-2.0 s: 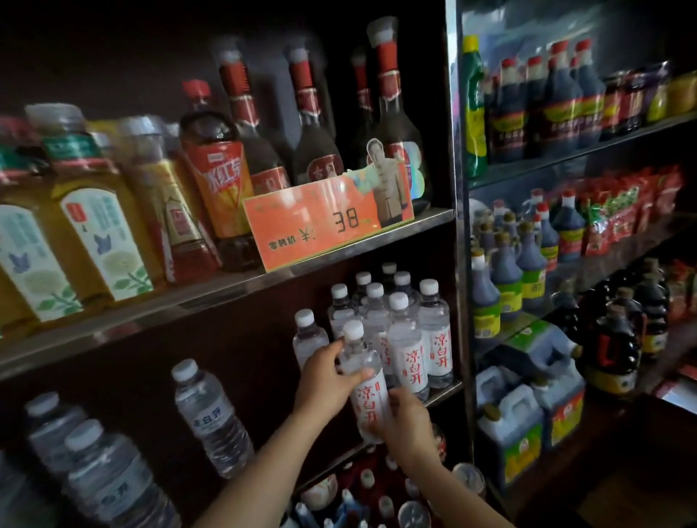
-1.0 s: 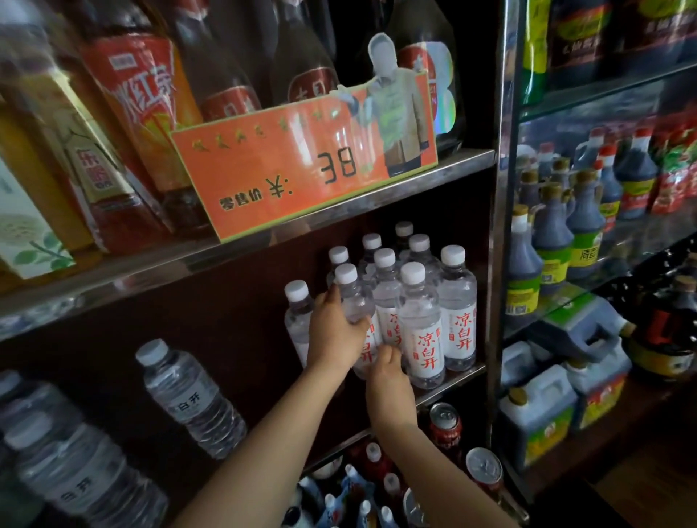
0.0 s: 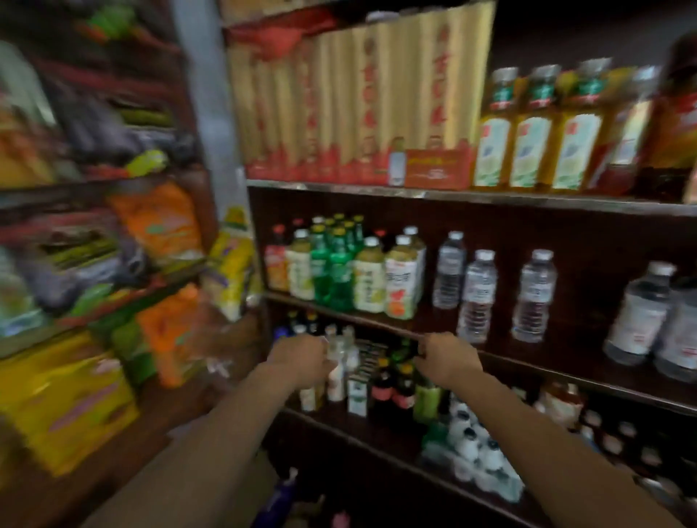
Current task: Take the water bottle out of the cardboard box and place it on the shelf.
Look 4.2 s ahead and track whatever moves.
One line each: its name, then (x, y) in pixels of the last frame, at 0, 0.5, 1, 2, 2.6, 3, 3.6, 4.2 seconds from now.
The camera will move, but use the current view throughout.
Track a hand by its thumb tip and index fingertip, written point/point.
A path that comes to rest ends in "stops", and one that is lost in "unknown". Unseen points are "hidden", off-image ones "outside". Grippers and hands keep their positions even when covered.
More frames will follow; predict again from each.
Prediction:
left hand: (338, 359)/(322, 355) outside outside unknown
right hand: (414, 354)/(422, 350) outside/(53, 527) outside unknown

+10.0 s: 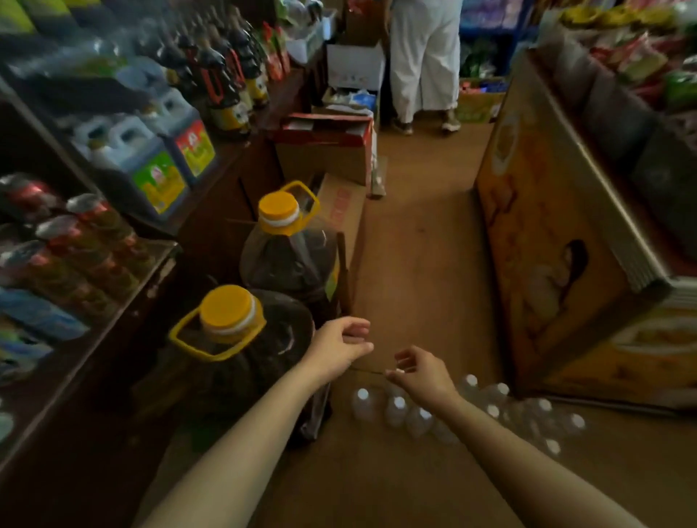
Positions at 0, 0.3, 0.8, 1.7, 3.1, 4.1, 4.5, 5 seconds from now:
clear water bottle with red-lettered white label: (363, 405) (363, 405) (363, 405) (364, 399) outside outside outside outside
left hand: (374, 346)/(370, 323) (370, 392)/(358, 362) (372, 411)/(365, 378) (375, 392)/(367, 375) outside outside outside outside
right hand: (384, 372)/(394, 358) (377, 411)/(388, 392) (361, 437)/(375, 417) (367, 430)/(376, 391) outside outside outside outside

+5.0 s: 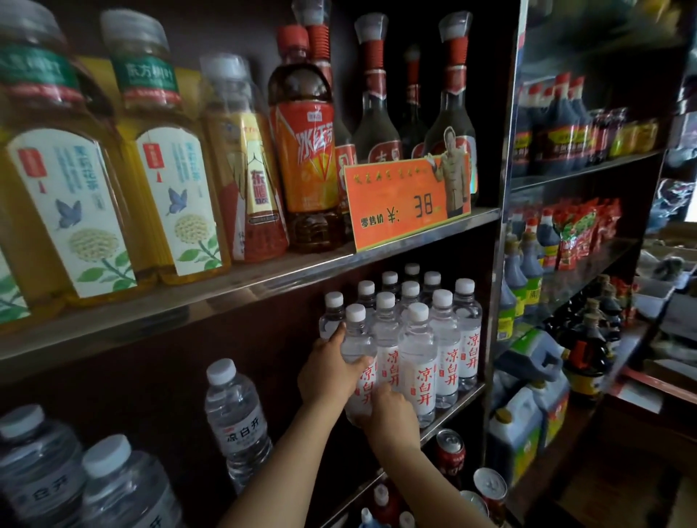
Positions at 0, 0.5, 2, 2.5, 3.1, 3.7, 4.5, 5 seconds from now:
clear water bottle with red-lettered white label: (358, 365) (360, 365) hidden hidden hidden hidden hidden (355, 350)
left hand: (370, 353)/(343, 317) (372, 394)/(364, 365) outside outside outside outside unknown
right hand: (356, 411)/(375, 394) (397, 441)/(406, 420) unknown

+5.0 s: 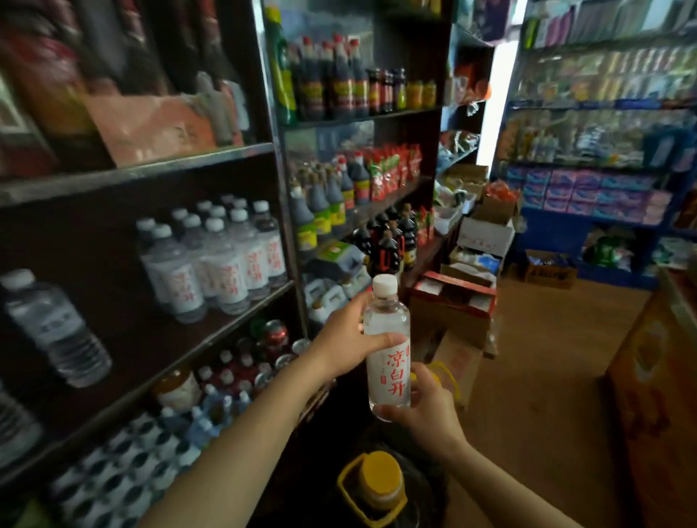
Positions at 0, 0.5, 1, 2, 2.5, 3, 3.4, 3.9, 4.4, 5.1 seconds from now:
clear water bottle with red-lettered white label: (388, 348) (230, 305) (198, 294) (195, 279) (195, 280) (195, 280) hidden hidden hidden hidden
left hand: (404, 337)/(388, 300) (242, 290)/(231, 262) (206, 286)/(194, 258) (202, 271)/(181, 252) (213, 281)/(171, 264) (432, 355)/(408, 318) (570, 502)/(537, 432) outside outside outside
right hand: (375, 414)/(396, 371) (227, 362)/(245, 331) (196, 338)/(212, 315) (194, 325)/(216, 309) (292, 333)/(313, 332) (481, 405)/(495, 403) outside outside outside outside

